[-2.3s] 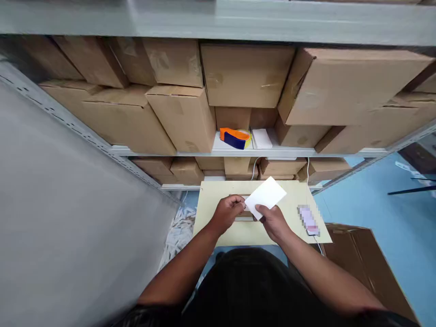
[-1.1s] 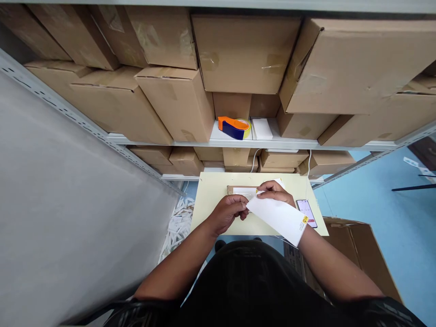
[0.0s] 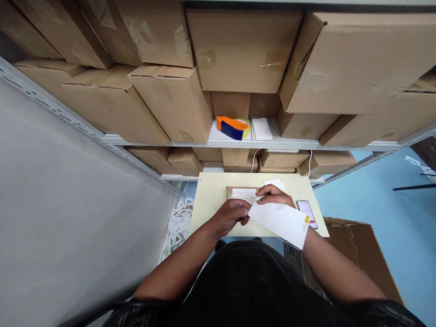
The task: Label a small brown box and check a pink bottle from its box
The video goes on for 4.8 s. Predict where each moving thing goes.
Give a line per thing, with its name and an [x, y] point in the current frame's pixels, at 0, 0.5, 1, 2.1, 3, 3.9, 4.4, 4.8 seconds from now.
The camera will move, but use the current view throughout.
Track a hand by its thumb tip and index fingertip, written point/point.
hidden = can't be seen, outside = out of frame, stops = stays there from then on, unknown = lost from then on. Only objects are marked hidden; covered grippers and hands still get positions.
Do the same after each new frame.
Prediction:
white shipping label: [280, 222] [280, 220] [267, 194] [257, 189] [237, 204] [234, 203] [230, 196] [244, 184]
label backing paper: hidden hidden hidden hidden hidden [234, 217] [188, 223] hidden
left hand: [249, 214]/[249, 215] [248, 209]/[248, 216] [252, 202]/[248, 209] [244, 203]/[243, 207] [236, 209]/[236, 213] [224, 216]/[224, 218] [177, 230]/[178, 235] [178, 219]/[181, 219]

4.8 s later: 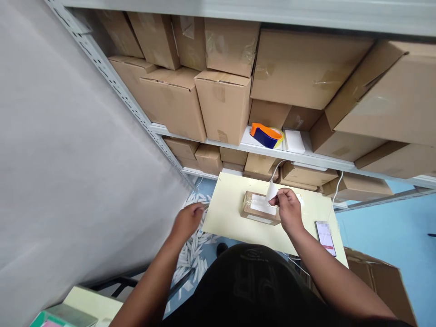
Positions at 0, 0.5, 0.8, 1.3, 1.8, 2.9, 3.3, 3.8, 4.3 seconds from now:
small brown cardboard box: [260, 208] [260, 208] [260, 208] [260, 208] [263, 206] [294, 194] [399, 234] outside [396, 294]
white shipping label: [272, 191] [264, 193] [270, 211] [263, 203] [262, 202] [296, 190] [401, 228] outside hidden
left hand: [202, 210]/[204, 211] [258, 200]/[255, 206] [256, 212]/[256, 215] [253, 203]/[250, 208] [252, 201]/[250, 199] [277, 185]/[275, 179] [377, 212]/[364, 199] outside [418, 251]/[404, 249]
right hand: [279, 191]/[277, 194] [265, 213]/[262, 210] [284, 212]/[284, 211] [277, 208]/[276, 213] [275, 208]/[277, 205] [319, 211]/[310, 210] outside/[416, 264] outside outside

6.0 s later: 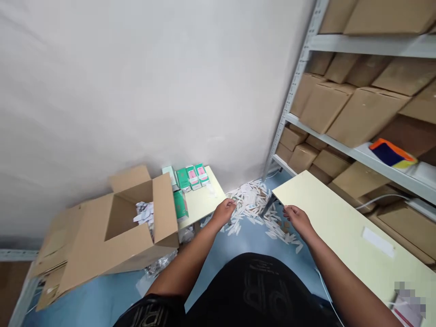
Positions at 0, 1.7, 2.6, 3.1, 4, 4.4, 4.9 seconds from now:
green and white bottle box: [170, 177] [171, 168] [224, 155] [286, 168] [333, 178] [327, 172] [332, 172]
left hand: [236, 204]/[236, 204] [181, 176]/[176, 179] [221, 177]/[222, 172] [270, 188]/[268, 183] [309, 193]/[324, 188] [309, 191]/[320, 184] [312, 187]/[319, 183]
right hand: [285, 206]/[282, 212] [239, 182]/[241, 188] [226, 167]/[226, 163] [283, 181]/[279, 183] [318, 208]/[319, 208] [311, 198]/[322, 195] [317, 197]/[319, 192]

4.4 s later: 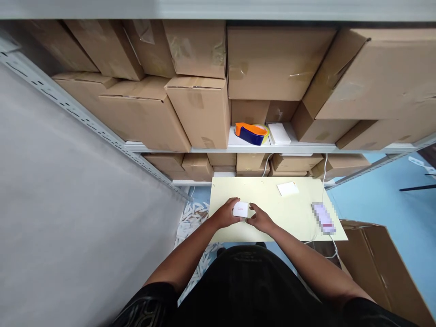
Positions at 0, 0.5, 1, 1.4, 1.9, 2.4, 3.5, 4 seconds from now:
left hand: [240, 220]/[240, 199] [239, 214]/[239, 200] [241, 217]/[242, 206] [244, 217]/[246, 205] [240, 202]/[239, 200] [240, 210]/[239, 204] [247, 215]/[240, 206] [246, 207]/[241, 196]
right hand: [246, 221]/[249, 203] [249, 216]/[245, 206] [248, 218]/[245, 202] [246, 217]/[243, 201] [241, 217]/[243, 202] [244, 214]/[246, 196] [246, 219]/[246, 202] [244, 212]/[246, 202]

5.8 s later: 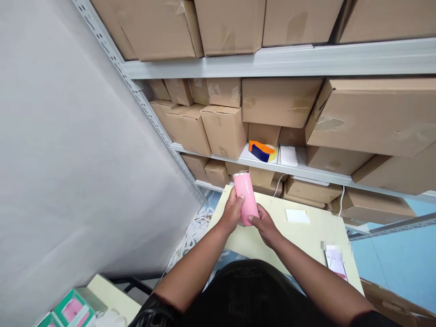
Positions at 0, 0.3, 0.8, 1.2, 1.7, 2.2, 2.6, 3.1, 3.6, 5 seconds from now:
green and white bottle box: hidden hidden [242, 222] [242, 222] [242, 222] [242, 222] [242, 221] [243, 219] [243, 217] [244, 213]
pink bottle: [245, 198] [233, 196] [224, 200] [231, 200] [240, 197] [241, 201] [238, 205] [240, 205] [239, 202] hidden
left hand: [243, 194]/[244, 189] [232, 193]/[235, 189] [220, 199]/[228, 193] [231, 204]/[232, 192] [247, 205]/[242, 194] [244, 210]/[241, 194] [239, 216]/[238, 197] [238, 217]/[235, 202] [233, 209]/[233, 211] [239, 208]/[240, 194]
right hand: [247, 217]/[246, 207] [239, 214]/[233, 209] [221, 220]/[226, 213] [223, 221]/[236, 211] [237, 218]/[248, 211] [241, 220]/[245, 210] [241, 217]/[247, 209] [239, 192]/[248, 183] [240, 192]/[249, 182] [248, 220]/[244, 211]

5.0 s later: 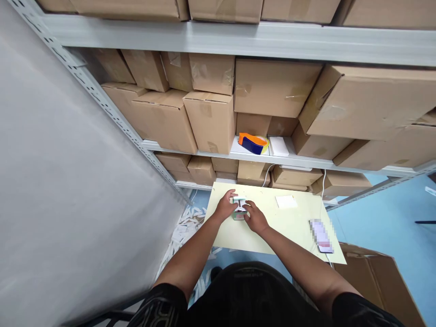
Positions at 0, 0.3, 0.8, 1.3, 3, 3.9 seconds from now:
green and white bottle box: [239, 209] [240, 210] [241, 209] [239, 210] [224, 183] [224, 183]
orange and blue tape dispenser: [253, 144] [253, 144] [253, 144] [253, 144] [250, 144] [270, 222]
left hand: [237, 206]/[235, 190] [236, 213]/[240, 209] [238, 215]/[243, 211] [234, 218]/[231, 206] unknown
right hand: [246, 215]/[242, 208] [246, 215]/[245, 205] [246, 214]/[245, 211] [248, 223]/[247, 211] [254, 154]/[258, 144] [277, 232]/[272, 226]

